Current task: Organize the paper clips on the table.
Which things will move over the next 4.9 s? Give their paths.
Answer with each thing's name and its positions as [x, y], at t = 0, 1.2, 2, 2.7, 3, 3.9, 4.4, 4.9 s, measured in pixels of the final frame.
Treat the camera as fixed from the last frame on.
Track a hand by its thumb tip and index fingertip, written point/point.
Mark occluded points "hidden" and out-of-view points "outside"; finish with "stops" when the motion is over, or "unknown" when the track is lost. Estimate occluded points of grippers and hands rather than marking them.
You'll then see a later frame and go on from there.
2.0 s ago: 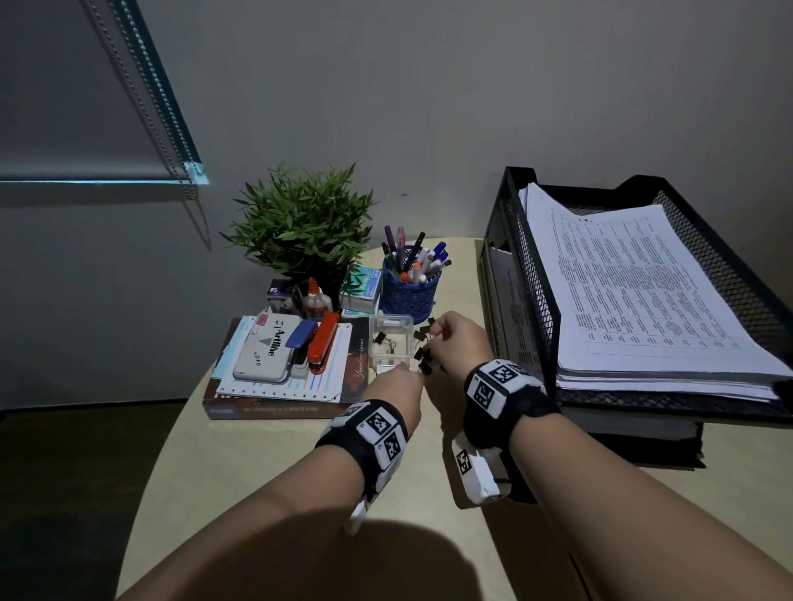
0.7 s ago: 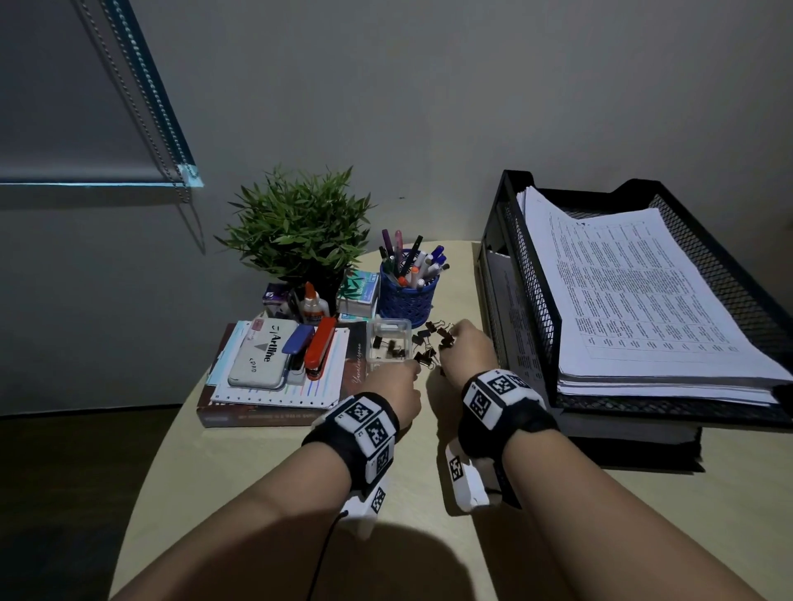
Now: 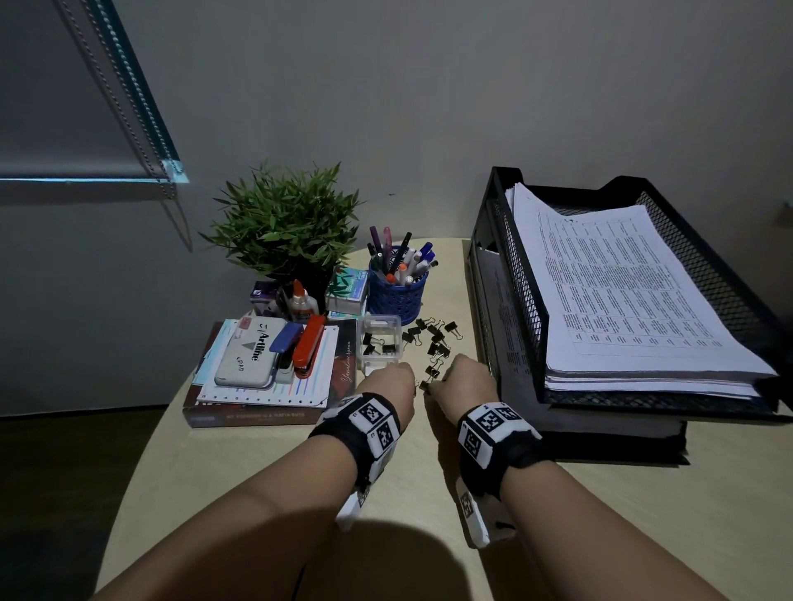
black binder clip: [432, 371] [405, 378] [368, 344] hidden hidden hidden hidden hidden
black binder clip: hidden hidden hidden [437, 368] [440, 371] [420, 383] hidden hidden
left hand: [400, 390]/[401, 379] [389, 399]/[395, 396] [370, 344]/[369, 330] [410, 391]/[416, 368] [416, 385]/[435, 360] [371, 346]/[359, 340] [372, 377]/[371, 373] [414, 392]/[421, 359]
right hand: [438, 379]/[450, 373] [410, 350]/[409, 346] [409, 382]/[413, 376] [445, 383]/[446, 372] [450, 399]/[444, 377] [427, 379]/[431, 373] [403, 388]/[419, 362] [434, 392]/[447, 347]

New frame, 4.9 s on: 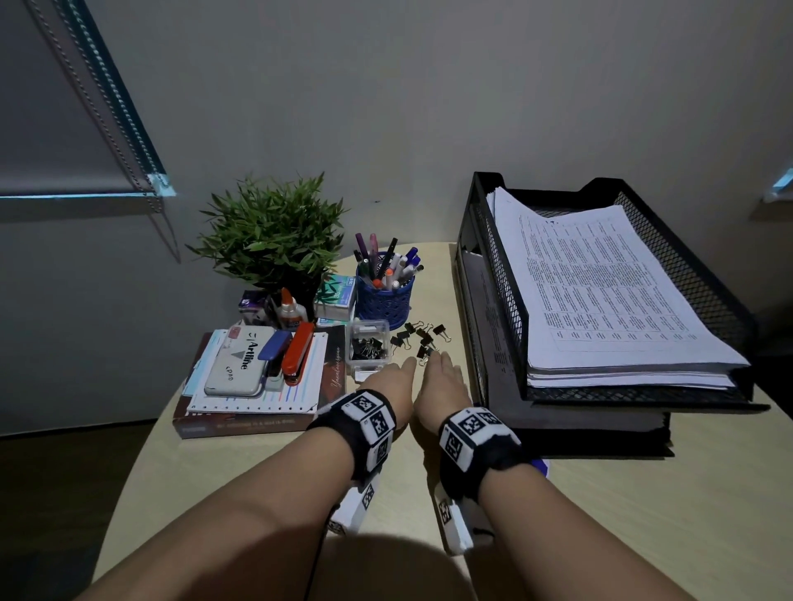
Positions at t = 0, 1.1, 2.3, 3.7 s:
left hand: [404, 395]/[410, 362] [399, 390]/[409, 367] [353, 350]/[347, 341] unknown
right hand: [423, 395]/[436, 349] [445, 397]/[438, 377] [411, 376]/[419, 372] unknown

